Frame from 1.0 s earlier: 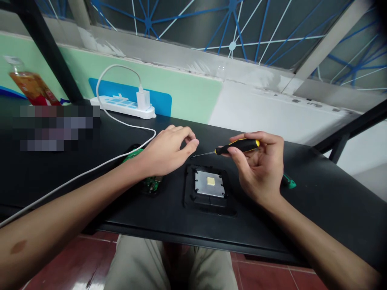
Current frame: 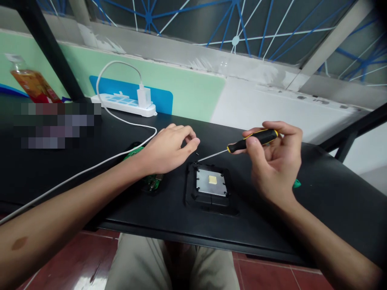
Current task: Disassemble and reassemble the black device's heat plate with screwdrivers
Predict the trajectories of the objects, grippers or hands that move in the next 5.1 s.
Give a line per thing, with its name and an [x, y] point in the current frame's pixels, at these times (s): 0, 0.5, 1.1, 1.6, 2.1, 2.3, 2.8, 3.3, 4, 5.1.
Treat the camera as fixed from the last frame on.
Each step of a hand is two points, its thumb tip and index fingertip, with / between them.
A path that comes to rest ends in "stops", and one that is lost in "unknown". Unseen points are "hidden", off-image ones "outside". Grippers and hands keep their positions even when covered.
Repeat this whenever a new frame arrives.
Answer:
black and yellow screwdriver: [249, 143] [241, 148] [238, 148] [238, 148] [238, 148] [239, 148] [238, 148] [239, 149] [244, 145] [223, 136]
left hand: [198, 139]/[195, 144] [198, 140]/[194, 146] [198, 141]/[194, 146] [192, 159]/[196, 172] [190, 166]/[197, 184] [190, 166]/[197, 183] [190, 166]/[197, 183] [189, 167]/[197, 184] [190, 167]/[196, 183] [192, 164]/[199, 179]
right hand: [246, 139]/[264, 129] [241, 138]/[249, 128] [237, 139]/[245, 129] [238, 139]/[245, 129] [239, 139]/[246, 128] [239, 139]/[247, 128] [239, 139]/[247, 128] [239, 139]/[247, 128] [244, 140]/[254, 120] [228, 138]/[226, 90]

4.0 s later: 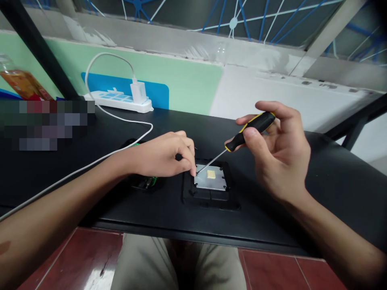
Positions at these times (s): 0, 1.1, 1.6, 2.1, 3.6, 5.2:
black and yellow screwdriver: [244, 136] [218, 126] [219, 130] [218, 130] [222, 133] [218, 130]
right hand: [243, 131]/[255, 108] [224, 128]/[218, 69] [232, 129]/[212, 86] [228, 148]/[233, 78] [242, 132]/[220, 78] [216, 137]/[224, 75]

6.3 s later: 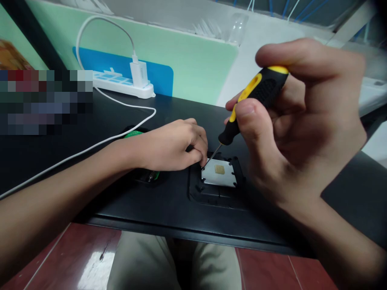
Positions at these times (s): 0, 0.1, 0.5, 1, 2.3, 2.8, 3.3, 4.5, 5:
black and yellow screwdriver: [245, 109] [246, 108] [264, 103] [257, 124] hidden hidden hidden [277, 131] [277, 131]
green circuit board: [149, 174] [149, 174] [149, 174] [149, 174] [149, 174] [149, 174] hidden [214, 171] [215, 168]
black plastic case shell: [147, 179] [147, 179] [147, 179] [147, 179] [147, 179] [147, 179] hidden [217, 176] [219, 173]
left hand: [199, 151]/[204, 170] [199, 151]/[204, 170] [194, 151]/[204, 170] [198, 158]/[203, 168] [279, 216]/[272, 162] unknown
right hand: [245, 101]/[252, 55] [247, 103]/[254, 58] [261, 102]/[311, 17] [247, 126]/[247, 117] [268, 115]/[266, 108] [259, 116]/[258, 109] [257, 117]/[255, 110] [239, 178]/[233, 143] [245, 212]/[236, 164]

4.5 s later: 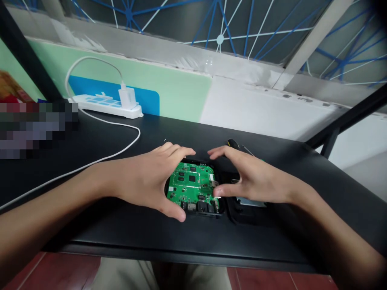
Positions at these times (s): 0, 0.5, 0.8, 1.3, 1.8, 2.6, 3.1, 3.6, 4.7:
green circuit board: [192, 186] [192, 183] [192, 183] [195, 177] [193, 179] [196, 167] [197, 167] [198, 161] [202, 153]
black plastic case shell: [194, 191] [196, 189] [196, 188] [194, 191] [191, 190] [194, 182] [193, 193] [193, 187] [193, 187]
left hand: [183, 219]/[194, 156] [184, 214]/[192, 154] [185, 215]/[192, 152] [182, 212]/[190, 155] [181, 213]/[190, 159] [190, 196]/[193, 137] [187, 212]/[191, 134] [183, 186]/[199, 125] [186, 174]/[198, 123]
right hand: [213, 192]/[211, 159] [219, 226]/[212, 179] [218, 222]/[214, 180] [216, 216]/[209, 165] [217, 193]/[203, 152] [216, 180]/[213, 142] [216, 181]/[214, 142] [219, 177]/[221, 134] [205, 180]/[220, 119]

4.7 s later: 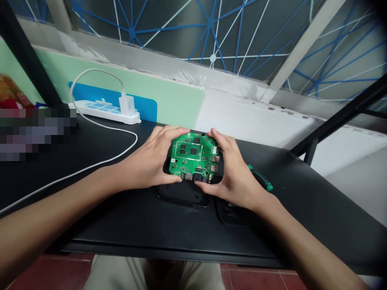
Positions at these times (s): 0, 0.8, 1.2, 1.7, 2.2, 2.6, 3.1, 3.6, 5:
green circuit board: [194, 158] [193, 160] [191, 160] [189, 167] [196, 151] [194, 155] stops
left hand: [180, 177]/[191, 131] [186, 178]/[200, 132] [188, 191]/[196, 118] [191, 202]/[199, 129] [188, 175]/[187, 116] [184, 175]/[193, 122] [182, 175]/[194, 126] [180, 174]/[191, 126] [191, 182]/[207, 124]
right hand: [198, 183]/[210, 129] [189, 198]/[208, 129] [192, 216]/[219, 123] [187, 213]/[209, 127] [195, 179]/[223, 120] [199, 179]/[215, 125] [200, 182]/[214, 125] [198, 182]/[218, 123] [189, 202]/[227, 126]

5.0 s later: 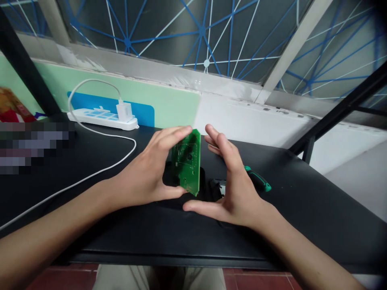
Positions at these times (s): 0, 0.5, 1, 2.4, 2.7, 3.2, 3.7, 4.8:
green circuit board: [187, 161] [180, 156] [181, 161] [190, 161] [190, 167] [189, 175] [187, 178] [184, 183]
black plastic case shell: [181, 185] [181, 185] [181, 185] [181, 185] [181, 194] [184, 196] [182, 193] [182, 190]
left hand: [188, 186]/[198, 130] [187, 183]/[186, 116] [186, 190]/[184, 123] [183, 185]/[173, 131] [173, 209]/[178, 143] [171, 214]/[177, 140] [171, 213]/[179, 145] [171, 212]/[178, 165]
right hand: [186, 207]/[217, 132] [197, 179]/[200, 136] [195, 186]/[198, 138] [205, 179]/[209, 134] [208, 184]/[206, 139] [209, 191]/[202, 143] [207, 194]/[200, 145] [202, 198]/[193, 156]

